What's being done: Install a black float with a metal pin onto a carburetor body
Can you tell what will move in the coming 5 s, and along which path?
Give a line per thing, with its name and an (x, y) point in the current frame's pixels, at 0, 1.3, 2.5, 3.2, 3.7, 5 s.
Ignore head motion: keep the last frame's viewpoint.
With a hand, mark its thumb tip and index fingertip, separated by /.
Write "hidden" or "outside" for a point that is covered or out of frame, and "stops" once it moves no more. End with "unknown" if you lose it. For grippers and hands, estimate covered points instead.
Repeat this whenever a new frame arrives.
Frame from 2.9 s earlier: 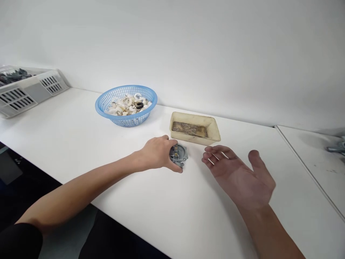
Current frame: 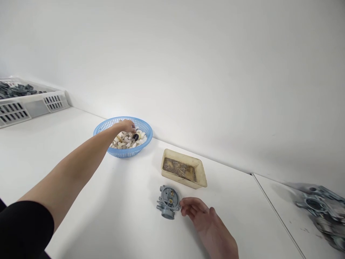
black horseshoe-shaped float: (136, 137) (134, 136) (182, 208) (193, 208) (186, 211) (183, 207)
right hand: (210, 203)/(185, 203) (205, 203)/(185, 200) (172, 214)/(176, 195) (185, 211)/(190, 191) (175, 210)/(183, 206) (174, 205)/(180, 197)

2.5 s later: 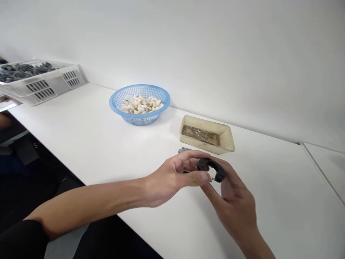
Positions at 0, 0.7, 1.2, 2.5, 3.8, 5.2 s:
gray metal carburetor body: (185, 154) (185, 154) (190, 165) (188, 163) (191, 171) (195, 180)
black horseshoe-shaped float: (211, 168) (226, 171) (215, 174) (211, 170) (211, 171) (226, 183)
left hand: (216, 175)/(212, 156) (189, 172)/(175, 152) (191, 178)/(191, 150) (187, 188)/(195, 146) (186, 177)/(193, 166) (199, 199)/(197, 164)
right hand: (199, 174)/(204, 157) (215, 172)/(223, 154) (202, 172)/(211, 169) (200, 167)/(207, 161) (203, 172)/(207, 160) (213, 183)/(219, 176)

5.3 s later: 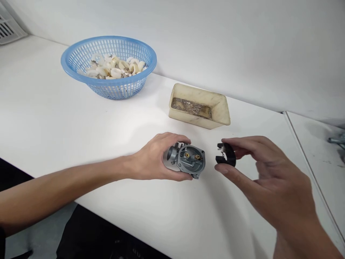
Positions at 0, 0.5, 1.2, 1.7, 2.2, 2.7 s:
black horseshoe-shaped float: (226, 155) (194, 157) (193, 158) stops
left hand: (191, 180)/(190, 143) (194, 183)/(189, 144) (193, 185)/(190, 144) (190, 181)/(191, 142) (173, 158)/(192, 128) (193, 179)/(194, 149)
right hand: (208, 158)/(213, 144) (185, 160)/(187, 144) (184, 162)/(191, 138) (191, 176)/(204, 133) (193, 179)/(197, 141) (197, 174)/(198, 147)

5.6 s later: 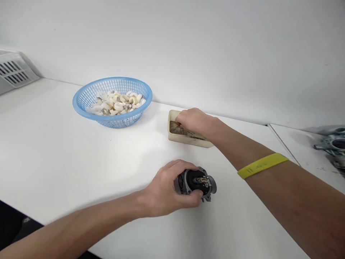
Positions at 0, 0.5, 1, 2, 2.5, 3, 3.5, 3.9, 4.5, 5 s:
left hand: (202, 195)/(198, 171) (203, 197)/(198, 171) (203, 197)/(199, 172) (200, 196)/(194, 174) stops
right hand: (181, 127)/(182, 128) (185, 127)/(183, 129) (187, 124)/(187, 127) (215, 197)/(224, 215) (215, 198)/(224, 215) (216, 199)/(222, 214) (214, 199)/(220, 213) (214, 197)/(220, 212) (213, 195)/(216, 204) (215, 195)/(211, 194)

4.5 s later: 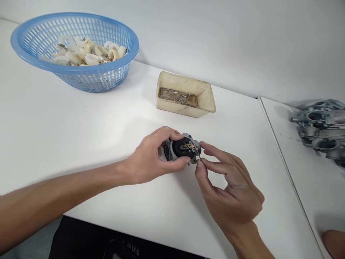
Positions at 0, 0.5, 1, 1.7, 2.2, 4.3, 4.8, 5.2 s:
gray metal carburetor body: (182, 150) (182, 149) (182, 149) (185, 157) (187, 157) (186, 152) stops
black horseshoe-shaped float: (184, 147) (184, 148) (185, 148) (186, 156) (186, 156) (187, 153) stops
thin metal pin: (198, 154) (199, 154) (200, 156) (200, 167) (199, 169) hidden hidden hidden
left hand: (187, 159)/(180, 141) (188, 159)/(182, 141) (189, 159)/(183, 140) (190, 169)/(187, 142) (188, 173)/(191, 140) (198, 168)/(188, 144) (193, 170)/(193, 143) (196, 167)/(192, 140)
right hand: (200, 158)/(202, 165) (202, 158)/(199, 157) (202, 159)/(201, 154) (200, 168)/(194, 149) (197, 169)/(194, 149) unknown

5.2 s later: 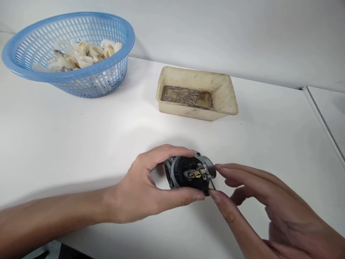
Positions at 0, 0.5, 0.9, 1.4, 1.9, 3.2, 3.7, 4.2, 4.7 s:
gray metal carburetor body: (190, 174) (191, 177) (192, 180) (191, 182) (191, 181) (191, 181) (191, 183) stops
black horseshoe-shaped float: (192, 174) (192, 177) (192, 180) stops
left hand: (204, 198)/(199, 157) (204, 203)/(191, 143) (203, 206)/(191, 156) (203, 210)/(195, 164) (203, 204)/(195, 162) (200, 216)/(197, 159) (197, 217)/(198, 161) (197, 214)/(198, 160) (198, 220)/(197, 162)

